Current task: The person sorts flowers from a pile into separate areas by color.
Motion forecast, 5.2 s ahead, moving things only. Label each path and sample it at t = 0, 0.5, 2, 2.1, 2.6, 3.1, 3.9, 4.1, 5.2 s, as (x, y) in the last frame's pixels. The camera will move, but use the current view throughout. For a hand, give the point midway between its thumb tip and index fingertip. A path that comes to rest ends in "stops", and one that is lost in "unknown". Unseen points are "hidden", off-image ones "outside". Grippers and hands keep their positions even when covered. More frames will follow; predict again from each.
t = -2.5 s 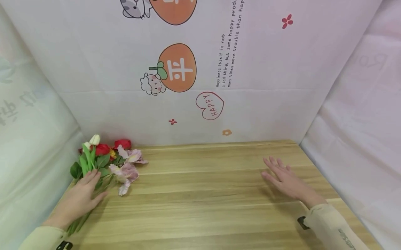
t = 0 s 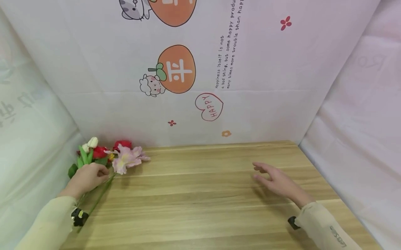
pink artificial flower: (125, 160) (136, 151) (196, 132) (197, 131) (195, 130) (202, 130) (217, 125) (226, 125) (271, 131)
left hand: (113, 176) (131, 169) (200, 156) (201, 155) (204, 154) (209, 155) (204, 159) (198, 159) (156, 165)
right hand: (257, 169) (255, 170) (204, 184) (203, 183) (204, 182) (208, 183) (224, 176) (232, 174) (280, 172)

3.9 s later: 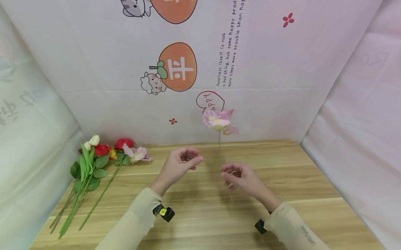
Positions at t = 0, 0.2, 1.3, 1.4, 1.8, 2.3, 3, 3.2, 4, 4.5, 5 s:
pink artificial flower: (219, 123) (228, 123) (272, 129) (272, 131) (278, 139) (279, 144) (280, 147) (280, 146) (274, 145) stops
white tulip: (90, 162) (90, 162) (90, 162) (90, 162) (90, 162) (90, 162) (90, 162) (90, 162) (90, 162) (92, 162) (96, 171)
white tulip: (83, 167) (83, 167) (83, 167) (83, 167) (83, 167) (83, 167) (83, 167) (83, 167) (83, 167) (83, 167) (107, 170)
left hand: (205, 157) (200, 158) (157, 163) (154, 164) (135, 170) (120, 172) (98, 176) (93, 178) (90, 183) (89, 184) (98, 190)
right hand: (225, 174) (233, 172) (281, 171) (284, 171) (291, 172) (294, 174) (296, 175) (295, 175) (290, 177) stops

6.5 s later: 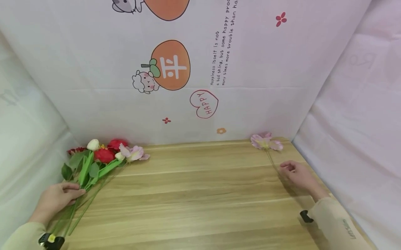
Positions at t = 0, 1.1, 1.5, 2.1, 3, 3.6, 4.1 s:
white tulip: (85, 170) (99, 155) (115, 149) (135, 143) (165, 143) (184, 147) (187, 147)
left hand: (87, 190) (106, 169) (120, 164) (141, 157) (171, 155) (190, 159) (194, 157)
right hand: (284, 169) (263, 163) (253, 165) (246, 167) (215, 179) (198, 188) (196, 187)

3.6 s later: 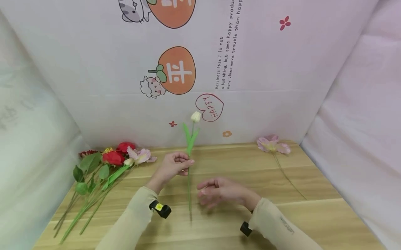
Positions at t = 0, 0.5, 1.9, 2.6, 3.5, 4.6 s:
white tulip: (190, 149) (193, 149) (198, 148) (200, 148) (207, 148) (227, 148)
left hand: (195, 161) (199, 159) (207, 162) (208, 159) (213, 160) (200, 168)
right hand: (204, 190) (201, 189) (208, 183) (210, 180) (214, 180) (237, 180)

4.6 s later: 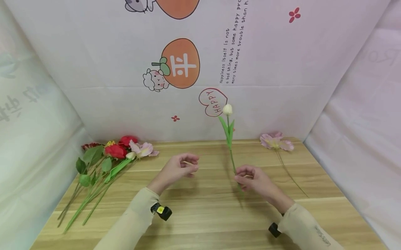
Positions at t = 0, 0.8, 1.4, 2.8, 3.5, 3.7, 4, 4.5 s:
white tulip: (230, 144) (248, 150) (251, 156) (244, 166) stops
left hand: (202, 164) (164, 165) (139, 171) (119, 177) (107, 175) (105, 175) (102, 178) (94, 187)
right hand: (239, 176) (259, 176) (262, 180) stops

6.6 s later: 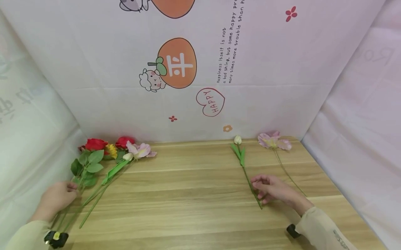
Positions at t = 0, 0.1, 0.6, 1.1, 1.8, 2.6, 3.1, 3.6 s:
red rose with leaves: (95, 146) (93, 145) (100, 138) (118, 129) (148, 117) (190, 118) (197, 124) (199, 127)
left hand: (80, 191) (79, 189) (89, 183) (113, 174) (151, 163) (196, 163) (207, 168) (208, 169)
right hand: (256, 183) (256, 183) (256, 182) (254, 182) (239, 182) (211, 187) (207, 195) (208, 194)

